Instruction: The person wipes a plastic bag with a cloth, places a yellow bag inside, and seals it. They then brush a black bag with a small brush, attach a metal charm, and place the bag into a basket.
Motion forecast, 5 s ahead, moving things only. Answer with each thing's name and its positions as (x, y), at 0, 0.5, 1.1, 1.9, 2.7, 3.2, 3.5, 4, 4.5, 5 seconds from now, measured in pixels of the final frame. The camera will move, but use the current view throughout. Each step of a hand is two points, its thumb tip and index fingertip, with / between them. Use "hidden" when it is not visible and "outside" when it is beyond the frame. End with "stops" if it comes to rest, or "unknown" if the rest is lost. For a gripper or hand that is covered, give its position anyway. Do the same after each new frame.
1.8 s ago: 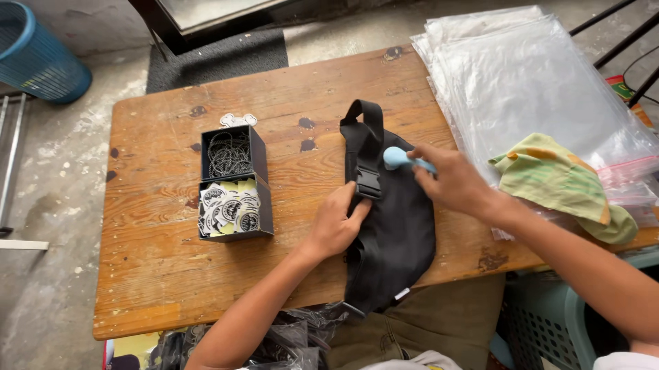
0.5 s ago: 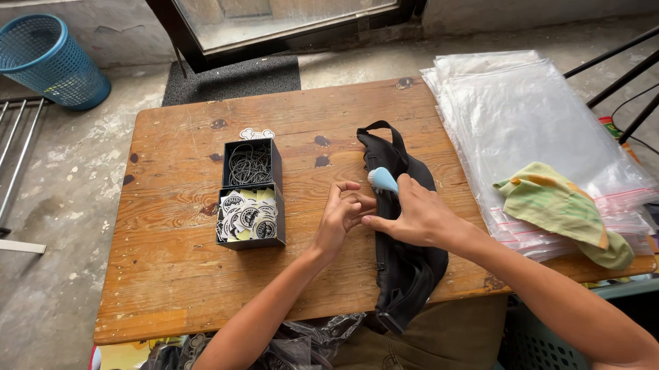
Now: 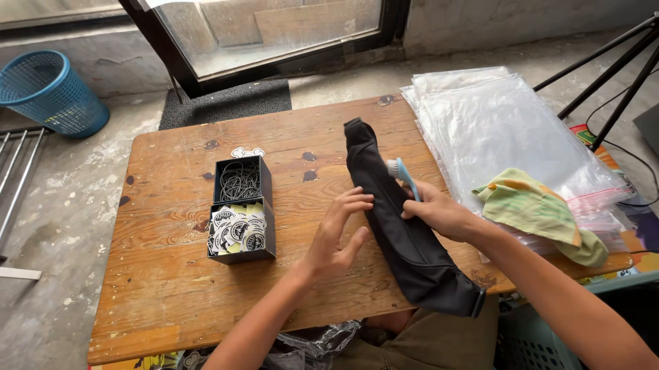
black waist bag: (402, 226) (377, 237) (370, 228) stops
small blue brush: (406, 178) (420, 186) hidden hidden hidden (504, 152) stops
skull-and-crossbones tag: (247, 153) (247, 153) (247, 153) (247, 153) (247, 153) (275, 154) (328, 142) (396, 211) (391, 231) (397, 231)
metal ball chain: hidden hidden hidden hidden hidden hidden (378, 165) (390, 196) (403, 229) (406, 224)
left hand: (367, 228)/(374, 206) (389, 243)/(398, 220) (308, 233)/(309, 215) (250, 230)/(237, 200) (253, 231)/(239, 198) (253, 231)/(241, 197) (253, 230)/(247, 199) (404, 215)/(391, 216) (407, 231)/(389, 230) (414, 240)/(391, 231)
right hand: (405, 215)/(407, 205) (424, 194)/(433, 203) (467, 145)/(472, 127) (231, 172)/(217, 169) (247, 169)/(243, 145) (279, 148)/(287, 148) (338, 136)/(347, 140) (409, 222)/(418, 213) (410, 232)/(408, 240) (411, 223)/(403, 221)

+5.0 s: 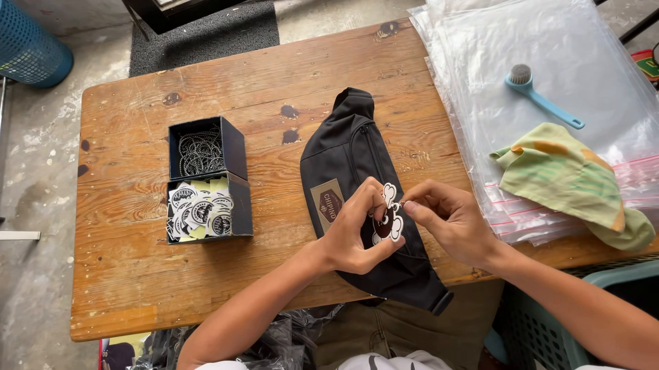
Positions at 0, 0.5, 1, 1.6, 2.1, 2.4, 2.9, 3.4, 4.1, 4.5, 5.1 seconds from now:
skull-and-crossbones tag: (386, 215) (389, 220) (388, 221) (387, 220) (388, 215) (389, 222) (372, 233) (382, 247) (357, 223) stops
metal ball chain: (399, 203) (401, 209) (400, 209) (399, 208) (394, 216) (414, 210) (417, 234) (412, 234) (426, 220) (417, 228) (431, 227)
left hand: (405, 233)/(376, 220) (408, 239)/(382, 226) (405, 238)/(382, 226) (405, 237)/(382, 226) (398, 234)/(382, 210) (397, 240)/(407, 189) (376, 263)/(395, 204) (415, 255)/(421, 226) (416, 214)/(418, 222) (402, 208)/(402, 203) (422, 226)/(421, 228)
right hand: (406, 203)/(396, 201) (403, 207)/(393, 208) (402, 206)/(392, 204) (406, 213)/(397, 211) (397, 220)/(386, 207) (419, 206)/(418, 205) (445, 229)/(446, 235) (434, 235)/(434, 237) (439, 231)/(430, 220) (442, 234)/(435, 224) (446, 228)/(441, 224)

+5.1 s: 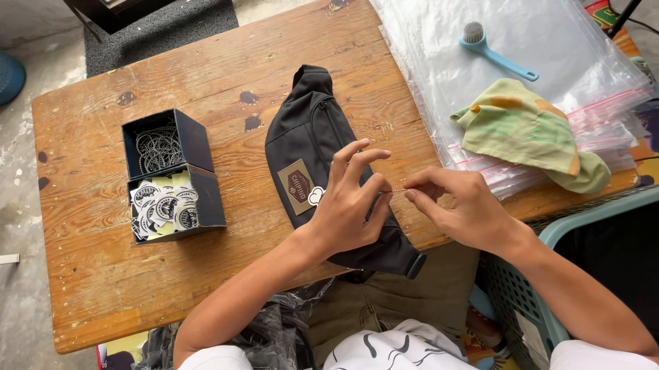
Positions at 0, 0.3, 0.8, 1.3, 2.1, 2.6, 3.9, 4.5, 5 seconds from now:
skull-and-crossbones tag: (320, 196) (320, 196) (320, 196) (320, 196) (320, 196) (320, 196) (320, 196) (320, 196) (343, 204)
metal ball chain: (395, 191) (395, 195) (342, 162) (340, 164) (328, 163) (326, 162) (325, 165) (325, 167) (377, 198)
left hand: (386, 191)/(384, 193) (401, 198)/(405, 183) (396, 191)/(395, 189) (389, 193)/(391, 195) (386, 191)/(390, 190) (389, 191)/(388, 190) (393, 198)/(389, 200) (386, 190)/(394, 186) (325, 194)/(343, 173)
right hand: (411, 190)/(405, 187) (409, 194)/(402, 190) (406, 221)/(397, 206) (396, 218)/(396, 216) (406, 196)/(397, 196) (405, 196)/(396, 197) (403, 198)/(405, 203) (410, 210)/(421, 211) (404, 199)/(406, 190)

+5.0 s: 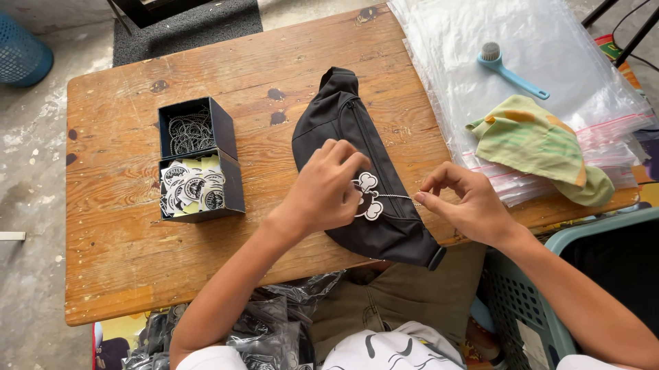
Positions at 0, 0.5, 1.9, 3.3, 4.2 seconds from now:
skull-and-crossbones tag: (362, 197) (364, 200) (390, 192) stops
metal ball chain: (394, 195) (394, 195) (405, 190) stops
left hand: (346, 187)/(365, 168) (370, 197)/(361, 195) (396, 183)/(402, 170) (398, 183)/(399, 187) (403, 184)/(403, 189)
right hand: (420, 197)/(422, 189) (413, 191)/(411, 177) (408, 184)/(403, 186) (417, 184)/(417, 187) (414, 183)/(412, 192)

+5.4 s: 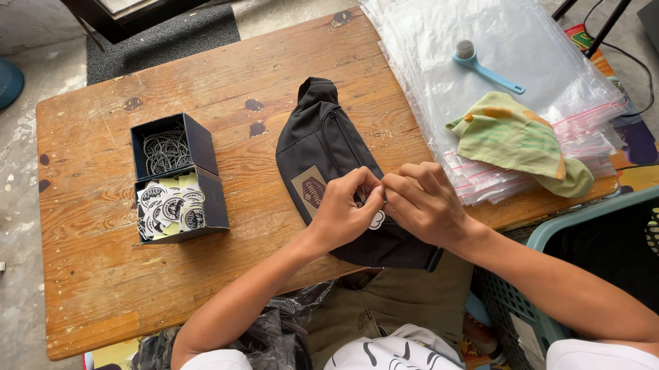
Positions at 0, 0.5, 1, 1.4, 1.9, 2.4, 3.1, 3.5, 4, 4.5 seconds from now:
black waist bag: (338, 178) (338, 178) (338, 178) (338, 178) (338, 178) (338, 178) (338, 178) (338, 178) (338, 178) (329, 198)
skull-and-crossbones tag: (367, 209) (367, 209) (367, 209) (367, 209) (367, 209) (367, 209) (367, 209) (367, 209) (367, 209) (319, 218)
metal ball chain: (385, 199) (389, 198) (390, 198) (389, 200) (391, 192) (391, 197) (391, 199) (391, 198) (388, 200) (349, 228)
left hand: (381, 189)/(380, 197) (385, 191)/(386, 195) (383, 190)/(385, 194) (386, 191)/(386, 196) (385, 186)/(386, 190) (382, 188)/(383, 190) (381, 191)/(382, 195) (383, 195)/(386, 195) (387, 302)/(393, 308) (330, 288)/(305, 250)
right hand: (384, 189)/(387, 196) (392, 192)/(397, 197) (395, 189)/(397, 190) (399, 188)/(395, 196) (399, 189)/(395, 189) (399, 192)/(399, 199) (403, 196)/(400, 202) (397, 198)/(395, 196) (326, 122)/(314, 85) (348, 127)/(380, 118)

